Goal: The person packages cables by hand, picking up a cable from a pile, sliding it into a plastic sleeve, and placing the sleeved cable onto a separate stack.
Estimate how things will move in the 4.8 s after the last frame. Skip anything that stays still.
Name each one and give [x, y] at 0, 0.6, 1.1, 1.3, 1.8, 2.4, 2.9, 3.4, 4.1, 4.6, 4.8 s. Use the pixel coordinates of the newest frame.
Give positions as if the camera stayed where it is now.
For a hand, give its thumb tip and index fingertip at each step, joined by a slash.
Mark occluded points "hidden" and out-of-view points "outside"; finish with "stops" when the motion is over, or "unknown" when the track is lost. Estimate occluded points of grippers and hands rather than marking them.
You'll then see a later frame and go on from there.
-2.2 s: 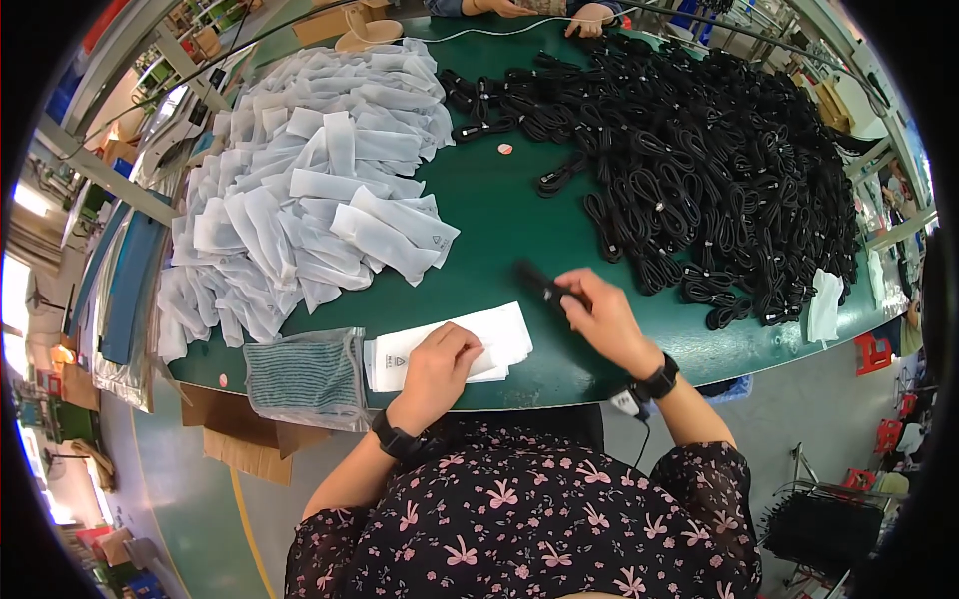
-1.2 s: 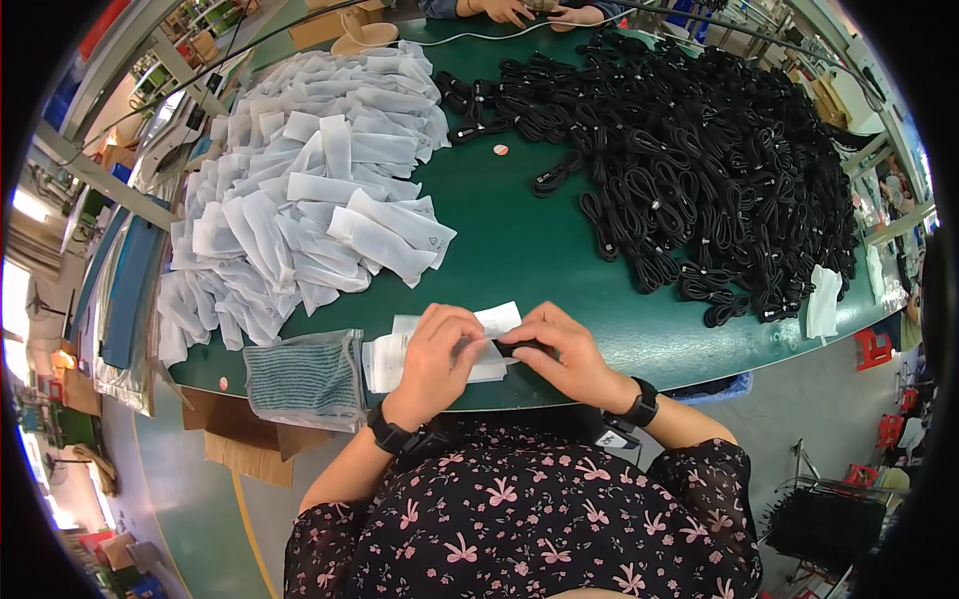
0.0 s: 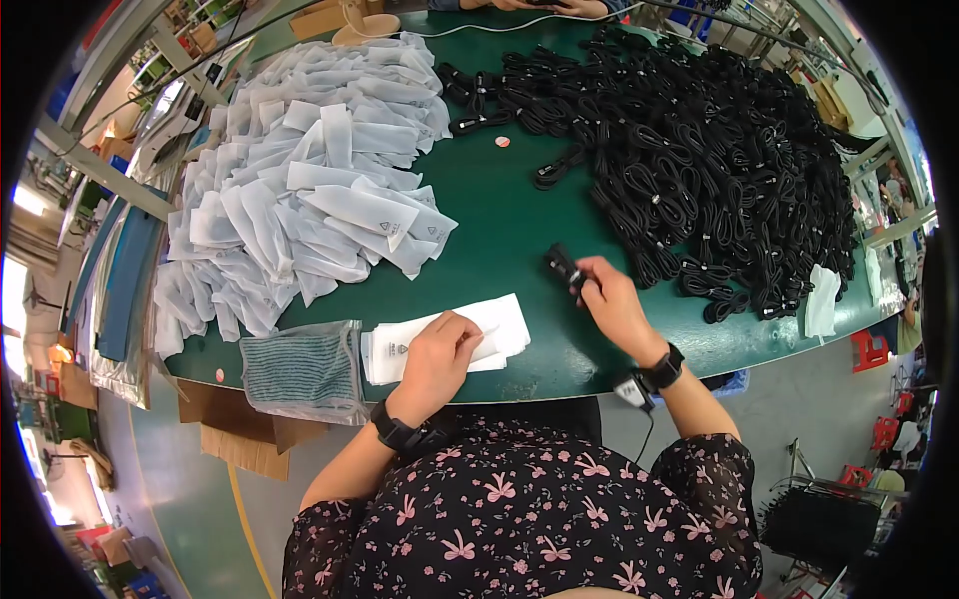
coiled black cable: [569, 274] [523, 350] [497, 293] hidden hidden hidden hidden hidden hidden hidden hidden
white plastic sleeve: [435, 343] [444, 332] [471, 309] [474, 286] hidden hidden hidden hidden hidden hidden hidden
coiled black cable: [559, 166] [559, 166] [559, 166] [559, 166] [559, 166] [559, 166] [559, 166] [567, 241] [521, 337] [527, 356] [512, 337]
coiled black cable: hidden hidden hidden hidden hidden hidden [498, 136] [516, 148] stops
left hand: [478, 340]/[473, 334] [485, 343]/[484, 340] [469, 297]/[463, 296] [468, 268]/[466, 268] [404, 258]/[405, 189] [406, 265]/[434, 210] [398, 257]/[428, 195] [489, 353]/[484, 338] [475, 336]/[470, 334] [486, 352]/[483, 345] [482, 340]/[479, 333]
right hand: [585, 274]/[589, 246] [528, 346]/[520, 333] [513, 314]/[503, 295] [497, 294]/[488, 279] [515, 190]/[517, 174] [460, 119]/[461, 93] [514, 190]/[509, 158] [556, 282]/[558, 258] [550, 347]/[536, 326] [533, 355]/[518, 343] [519, 345]/[504, 328]

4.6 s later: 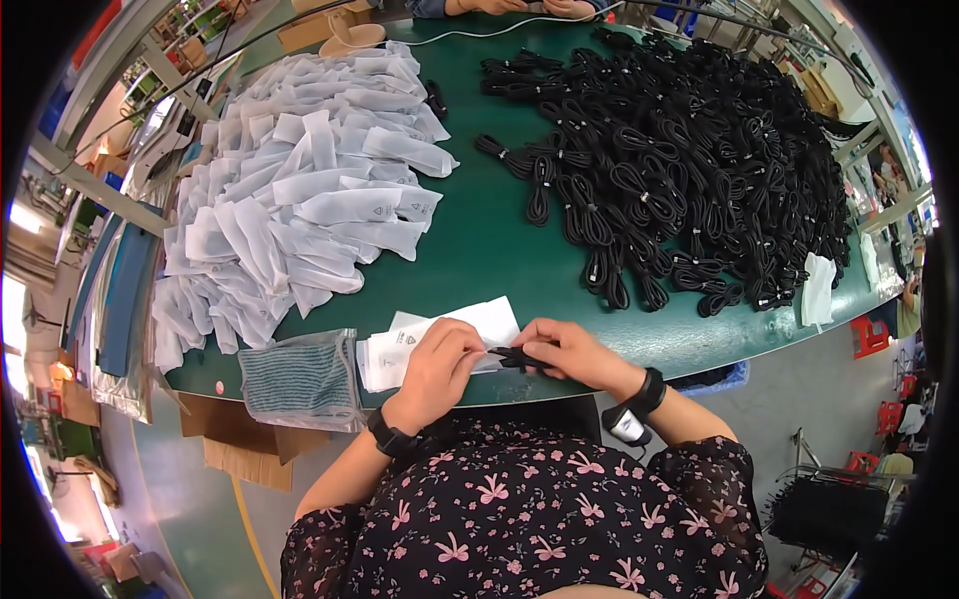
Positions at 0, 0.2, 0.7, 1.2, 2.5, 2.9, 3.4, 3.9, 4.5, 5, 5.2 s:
coiled black cable: [518, 358] [500, 339] hidden hidden hidden hidden hidden hidden hidden hidden hidden
white plastic sleeve: [441, 341] [440, 348] [414, 252] [345, 211] [345, 211] [345, 211] [345, 211] hidden hidden hidden hidden
coiled black cable: [436, 100] [436, 100] [436, 100] [437, 103] [512, 340] [513, 350] [497, 325] hidden hidden hidden hidden
white plastic sleeve: hidden hidden hidden hidden [427, 347] [427, 335] [461, 334] [353, 225] [363, 246] stops
coiled black cable: [586, 214] [586, 214] [586, 214] [586, 214] [586, 214] [586, 214] [586, 214] [586, 214] [579, 257] [525, 330] [528, 326]
left hand: [479, 357]/[475, 349] [474, 345]/[471, 337] [373, 236]/[376, 232] [394, 321]/[397, 309] [463, 340]/[461, 336] [476, 347]/[476, 342] [457, 322]/[455, 319] [345, 248]/[342, 231] [476, 347]/[471, 343] [471, 346]/[471, 341] [468, 346]/[467, 344]
right hand: [526, 358]/[511, 347] [512, 348]/[495, 332] [486, 248]/[479, 228] [447, 128]/[437, 115] [542, 355]/[528, 334] [521, 350]/[517, 335] [503, 332]/[492, 313] [570, 249]/[569, 220] [592, 279]/[583, 244] [549, 353]/[538, 326] [542, 350]/[540, 322]

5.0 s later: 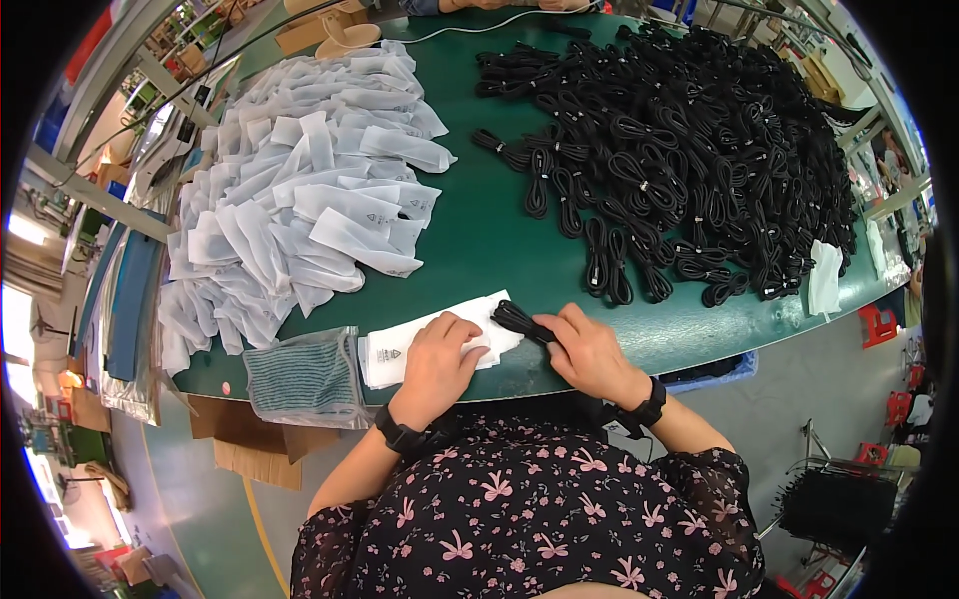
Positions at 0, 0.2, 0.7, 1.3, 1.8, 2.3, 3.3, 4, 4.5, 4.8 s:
coiled black cable: [526, 323] [529, 319] [527, 345] hidden hidden hidden hidden hidden hidden hidden
white plastic sleeve: [432, 343] [430, 341] [435, 322] [450, 287] [345, 204] [345, 204] hidden hidden hidden hidden
coiled black cable: [536, 183] [536, 183] [536, 183] [536, 183] [521, 205] [521, 334] hidden hidden hidden hidden
white plastic sleeve: hidden hidden hidden hidden [429, 343] [433, 347] [361, 215] [381, 199] stops
coiled black cable: [596, 258] [596, 258] [596, 258] [596, 258] [596, 258] [596, 258] hidden [531, 326] [517, 346] [500, 320]
white plastic sleeve: hidden hidden hidden hidden hidden hidden [434, 343] [430, 347] [438, 332] [472, 334]
left hand: [473, 341]/[472, 335] [470, 341]/[469, 339] [479, 346]/[480, 343] [414, 267]/[417, 267] [474, 344]/[473, 331] [467, 341]/[461, 336] [320, 215]/[320, 200] [476, 347]/[471, 340] [482, 345]/[481, 343] [471, 318]/[465, 313]
right hand: [552, 346]/[540, 319] [545, 344]/[542, 315] [531, 354]/[523, 333] [502, 294]/[482, 265] [528, 237]/[531, 219] [548, 349]/[544, 328] [567, 268]/[566, 240] [550, 340]/[539, 309] [528, 350]/[515, 332] [511, 337]/[493, 317]

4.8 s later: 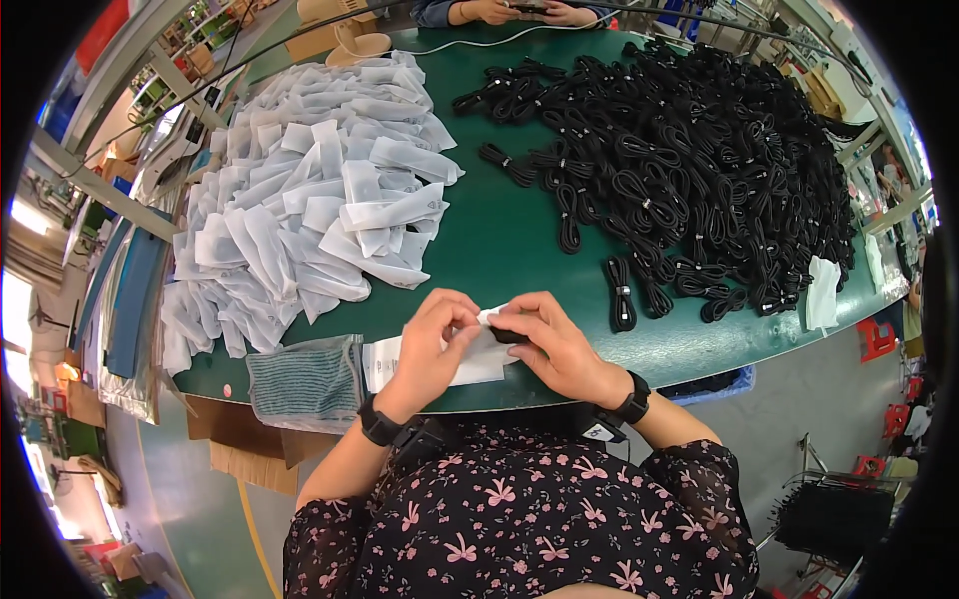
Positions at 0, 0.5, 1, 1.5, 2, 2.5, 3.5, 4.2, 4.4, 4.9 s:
white plastic sleeve: [477, 344] [381, 198] [399, 204] [399, 204] [399, 204] [399, 204] [399, 204] [399, 204] hidden hidden
coiled black cable: [619, 294] [617, 277] [581, 292] [528, 341] [526, 344] [532, 361] [520, 292] hidden hidden hidden
white plastic sleeve: hidden [447, 349] [447, 349] [436, 353] [438, 350] [444, 340] [495, 328] [498, 307] [432, 211] hidden
left hand: [477, 329]/[471, 324] [348, 180]/[359, 176] [451, 333]/[448, 319] [483, 357]/[476, 349] [480, 352]/[477, 346] [491, 357]/[491, 352] [492, 318]/[489, 315] [468, 270]/[469, 278] [385, 188]/[390, 185] [347, 212]/[360, 184]
right hand: [515, 348]/[499, 329] [611, 293]/[616, 266] [594, 309]/[594, 282] [546, 356]/[531, 325] [544, 360]/[528, 331] [527, 362]/[517, 348] [528, 283]/[532, 271] [516, 294]/[499, 278] [534, 226]/[526, 203] [524, 236]/[522, 214]

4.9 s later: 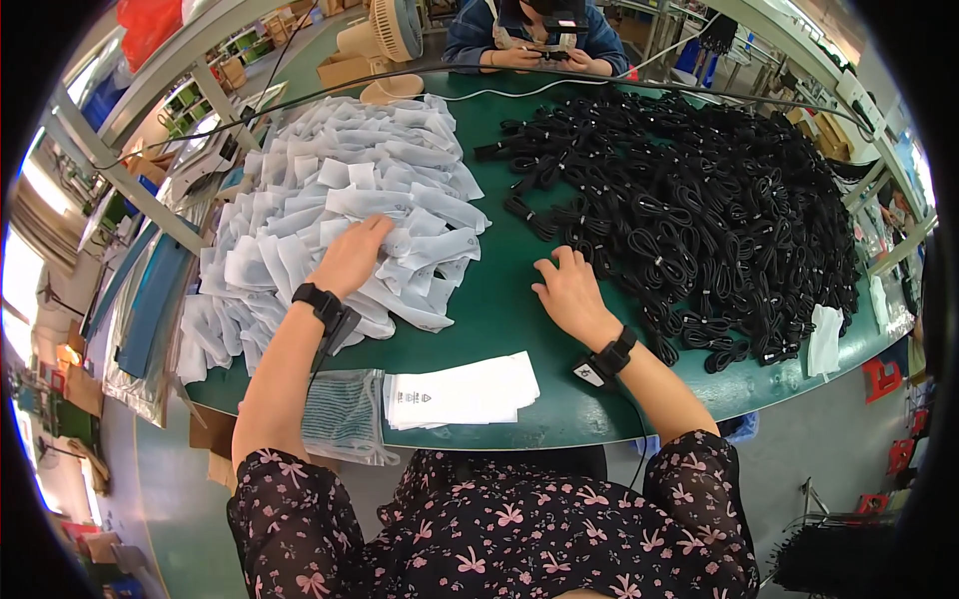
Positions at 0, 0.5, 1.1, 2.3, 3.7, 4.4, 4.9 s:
coiled black cable: hidden hidden hidden [557, 321] [538, 376] [530, 380] [531, 391]
left hand: [378, 250]/[392, 224] [386, 224]/[399, 211] [364, 185]/[356, 183] [338, 355]/[338, 334] [486, 403]/[484, 388] [496, 400]/[495, 389] [487, 395]/[480, 388]
right hand: [543, 287]/[542, 266] [519, 286]/[517, 267] [565, 264]/[565, 240] [586, 346]/[574, 315] [547, 391]/[541, 362] [542, 397]/[534, 369] [559, 405]/[536, 381]

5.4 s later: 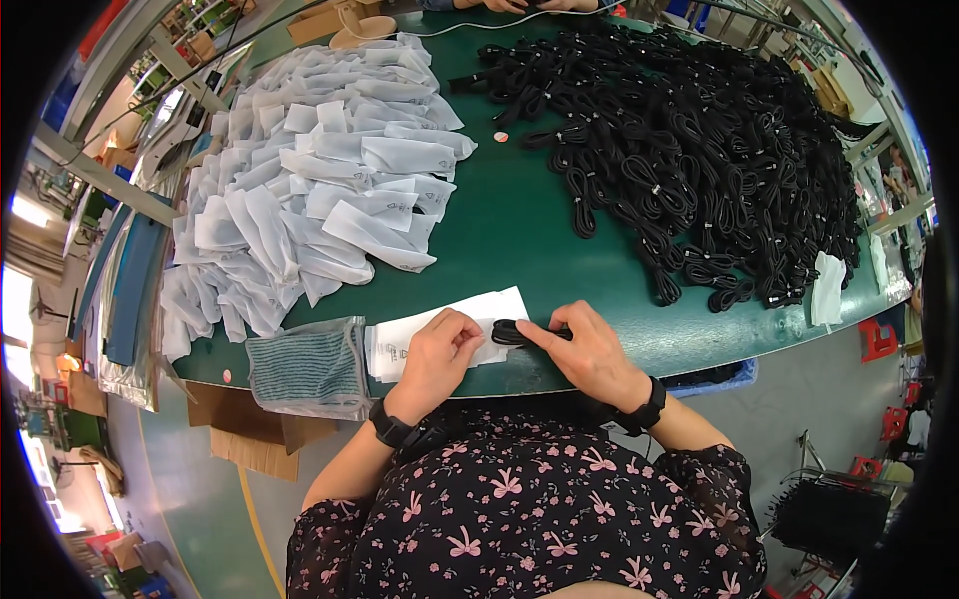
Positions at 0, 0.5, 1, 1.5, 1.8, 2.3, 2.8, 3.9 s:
coiled black cable: [523, 332] [503, 332] hidden hidden hidden hidden hidden hidden
white plastic sleeve: [437, 340] [433, 321] [384, 250] [303, 198] [303, 198] [303, 198] [303, 198] hidden
coiled black cable: [581, 204] [581, 204] [566, 221] [555, 234] [527, 297] [508, 343] [502, 329] hidden
white plastic sleeve: hidden hidden [441, 335] [441, 335] [438, 336] [434, 339] [432, 318] [345, 207]
left hand: [477, 342]/[472, 337] [477, 328]/[476, 324] [332, 228]/[332, 226] [470, 344]/[467, 328] [467, 340]/[462, 330] [460, 334]/[454, 329] [469, 325]/[465, 321] [460, 350]/[459, 337]
right hand: [557, 342]/[525, 320] [517, 336]/[514, 319] [530, 257]/[523, 229] [570, 250]/[573, 237] [549, 314]/[550, 294] [542, 353]/[519, 331] [518, 332]/[498, 317] [569, 233]/[569, 203]

